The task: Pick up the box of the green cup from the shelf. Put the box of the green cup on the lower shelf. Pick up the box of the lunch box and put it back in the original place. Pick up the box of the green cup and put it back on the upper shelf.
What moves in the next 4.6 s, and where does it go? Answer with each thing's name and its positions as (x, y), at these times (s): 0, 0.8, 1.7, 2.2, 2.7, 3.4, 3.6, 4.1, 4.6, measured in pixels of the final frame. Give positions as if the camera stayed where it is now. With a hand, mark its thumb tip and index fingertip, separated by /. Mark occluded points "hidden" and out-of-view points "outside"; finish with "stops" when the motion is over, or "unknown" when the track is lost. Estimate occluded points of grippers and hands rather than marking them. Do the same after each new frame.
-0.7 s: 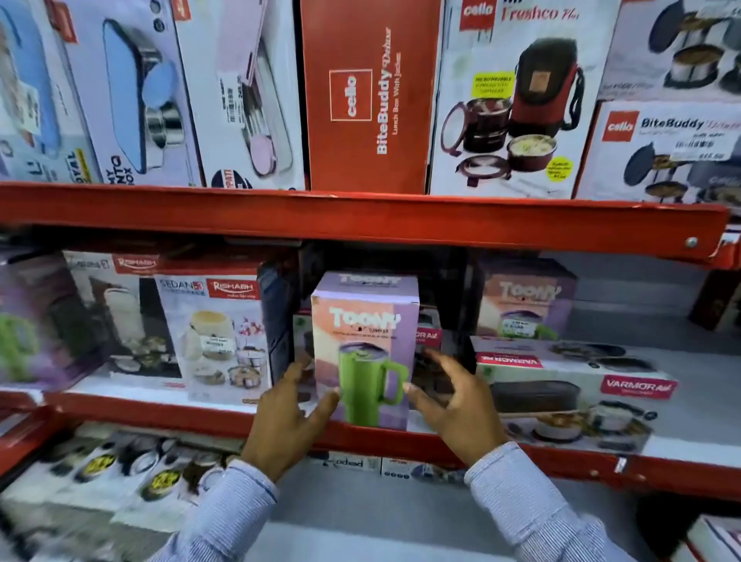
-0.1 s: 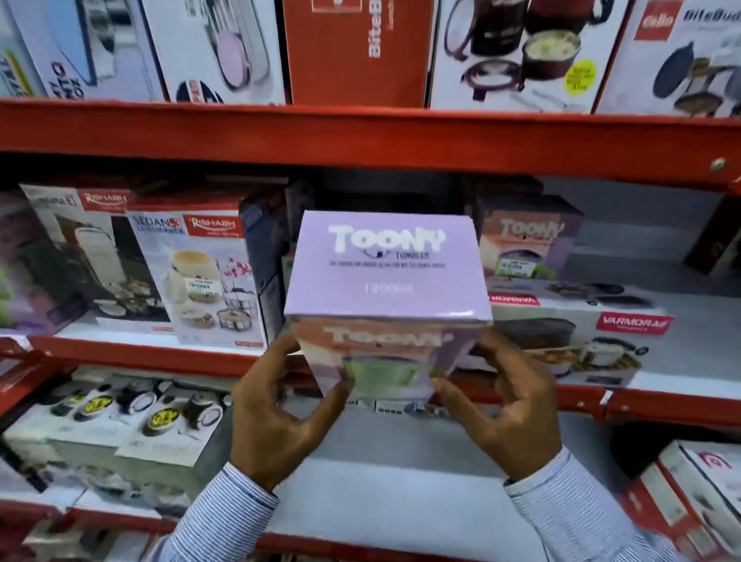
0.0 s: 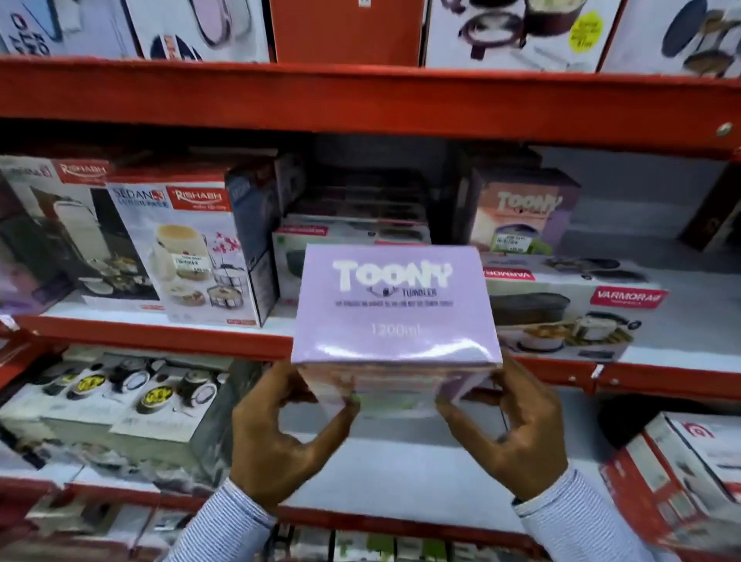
purple Toony green cup box: (394, 330) (411, 458) (416, 442) (416, 442) (416, 442) (416, 442) (416, 442) (414, 457) (441, 420)
white Varmora lunch box carton: (567, 311) (567, 311) (569, 293) (381, 280) (345, 295) stops
left hand: (350, 402)/(327, 379) (372, 501)/(381, 455) (481, 313)/(454, 268) (309, 298)/(280, 264) (279, 317)/(257, 286) (275, 317)/(248, 287) (286, 387)/(269, 359) (388, 485)/(378, 448) (409, 448)/(389, 401)
right hand: (443, 399)/(459, 359) (449, 501)/(449, 462) (631, 323)/(654, 294) (463, 314)/(480, 275) (424, 331)/(434, 294) (437, 338)/(444, 302) (490, 396)/(487, 377) (450, 497)/(448, 446) (499, 444)/(502, 394)

